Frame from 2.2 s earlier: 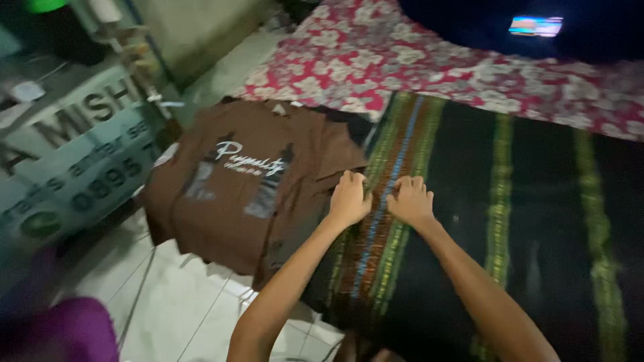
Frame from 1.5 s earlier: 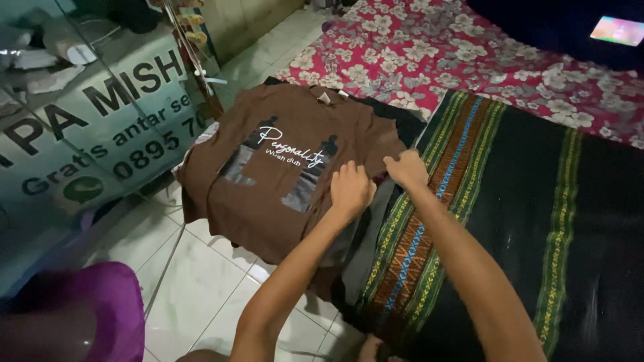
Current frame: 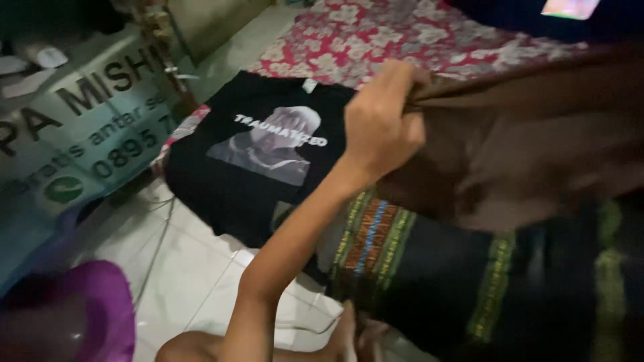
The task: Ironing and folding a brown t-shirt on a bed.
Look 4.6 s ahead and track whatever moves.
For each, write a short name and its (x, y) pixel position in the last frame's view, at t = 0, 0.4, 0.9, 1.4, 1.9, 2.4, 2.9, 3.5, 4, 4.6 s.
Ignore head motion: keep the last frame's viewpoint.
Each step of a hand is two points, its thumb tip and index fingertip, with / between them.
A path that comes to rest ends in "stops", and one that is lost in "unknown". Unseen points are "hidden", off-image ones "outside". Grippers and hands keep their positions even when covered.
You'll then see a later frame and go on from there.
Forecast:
brown t-shirt: (513, 141) (580, 173) (517, 188) (517, 178) (519, 192) (517, 207) (499, 226) (494, 236) (480, 221) (475, 209)
left hand: (409, 106)/(420, 80) (463, 51)/(462, 60) (445, 56)/(428, 54) (470, 256)/(489, 215) (430, 211)/(439, 205) (402, 207)/(403, 206) (394, 227)/(392, 214) (441, 137)/(440, 112) (435, 124)/(429, 118) (401, 90)/(391, 93)
right hand: (497, 2)/outside outside outside (477, 260)/(508, 222) (563, 263)/(567, 268) (582, 286)/(578, 269) (600, 313)/(603, 297) (561, 192)/(591, 164) (590, 150)/(629, 141) (567, 130)/(608, 113)

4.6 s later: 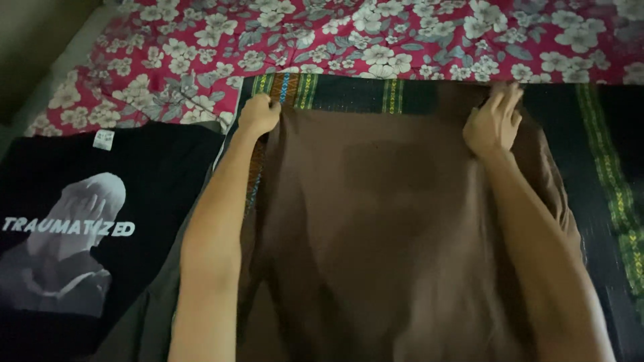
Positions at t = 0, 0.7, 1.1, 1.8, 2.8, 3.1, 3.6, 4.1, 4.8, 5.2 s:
brown t-shirt: (392, 236) (419, 236) (412, 245) (413, 251) (407, 275) (418, 283) (415, 253) (419, 258) (417, 275) (409, 264)
left hand: (278, 103)/(269, 108) (298, 146)/(282, 127) (275, 150)/(277, 147) (272, 165)/(239, 149) (299, 222)/(296, 215) (549, 344)/(546, 294) (614, 346)/outside (610, 326)/(633, 319) outside outside
right hand: (474, 110)/(511, 83) outside/(239, 338) outside outside outside (547, 360)/(593, 343) outside outside outside outside

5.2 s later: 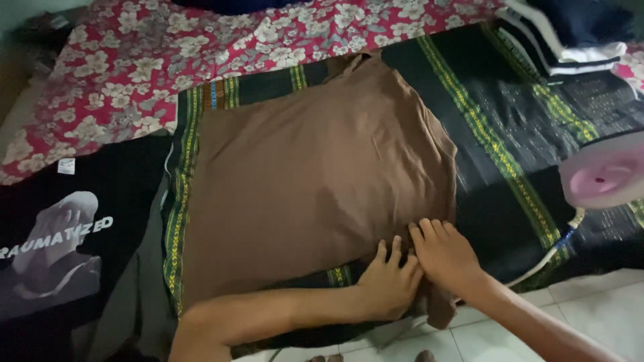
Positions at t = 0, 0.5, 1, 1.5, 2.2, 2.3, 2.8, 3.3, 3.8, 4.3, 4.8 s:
pink and white iron: (604, 173) (604, 173) (604, 173) (604, 173) (604, 173) (604, 173) (630, 193) (427, 260) (480, 250) (449, 270) (410, 230)
left hand: (415, 294)/(419, 256) (415, 257)/(409, 250) (407, 304)/(409, 290) (426, 265)/(422, 249) (436, 220)/(429, 180) (442, 222)/(439, 183) (490, 235)/(494, 193) (389, 245)/(387, 212) (394, 277)/(378, 216) (381, 291)/(376, 221) (378, 219)/(363, 190)
right hand: (421, 249)/(414, 223) (414, 289)/(412, 243) (448, 308)/(448, 307) (431, 162)/(460, 155) (536, 150)/(571, 143) (592, 168)/(641, 161) outside (424, 271)/(440, 234) (491, 259)/(510, 223) (468, 289)/(464, 256) (416, 232)/(423, 193)

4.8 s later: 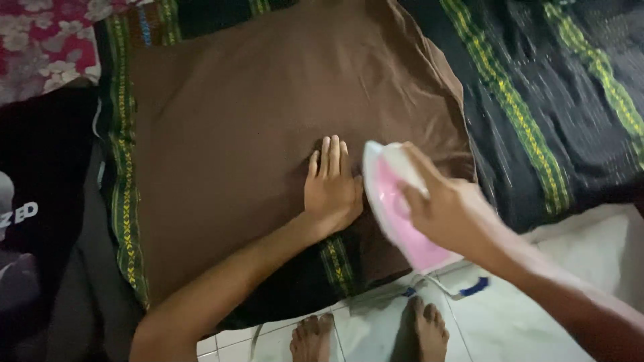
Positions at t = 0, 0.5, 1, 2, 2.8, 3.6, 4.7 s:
pink and white iron: (402, 206) (485, 166) (451, 126) (477, 119) (182, 267) (320, 175) (249, 158)
left hand: (359, 175)/(340, 142) (356, 180)/(340, 144) (357, 143)/(336, 110) (298, 201)/(278, 164) (84, 202)/(66, 190) (247, 178)/(225, 150) (183, 169)/(159, 136)
right hand: (404, 193)/(413, 143) (476, 137)/(496, 90) (436, 91)/(442, 70) (446, 102)/(445, 77) (154, 246)/(172, 199) (307, 146)/(312, 109) (225, 139)/(254, 138)

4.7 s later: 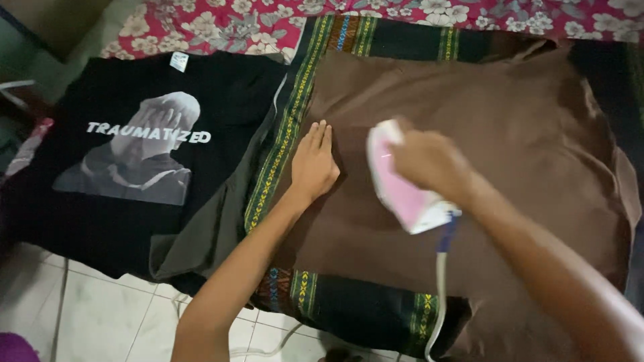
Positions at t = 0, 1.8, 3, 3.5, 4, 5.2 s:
pink and white iron: (404, 179) hidden (472, 109) (630, 126) (414, 96) outside
left hand: (328, 159)/(326, 125) (332, 90)/(311, 79) (392, 73)/(385, 55) (350, 70)/(338, 49) (307, 86)/(301, 67) (425, 82)/(422, 47)

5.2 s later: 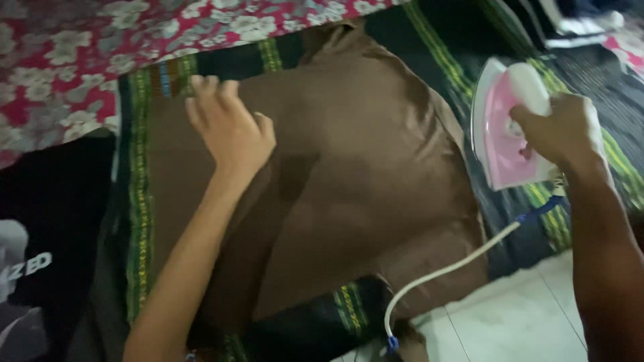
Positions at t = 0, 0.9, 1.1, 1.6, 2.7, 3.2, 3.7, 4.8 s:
brown t-shirt: (312, 186) (312, 186) (329, 185) (319, 174) (311, 144) (308, 150) (335, 183) (331, 194)
pink and white iron: (513, 126) (600, 179) stops
left hand: (251, 112)/(226, 85) (406, 328)/(440, 286) (422, 303)/(430, 285) (345, 281)/(354, 253) (164, 211)/(130, 202) (150, 244)/(128, 229) (174, 271)/(144, 251) (423, 210)/(424, 181)
right hand: (513, 112)/(525, 118) (582, 199)/outside (453, 293)/(460, 233) (426, 246)/(418, 229) (438, 164)/(458, 159) (472, 170)/(469, 162) (483, 222)/(502, 229) (504, 246)/(514, 208)

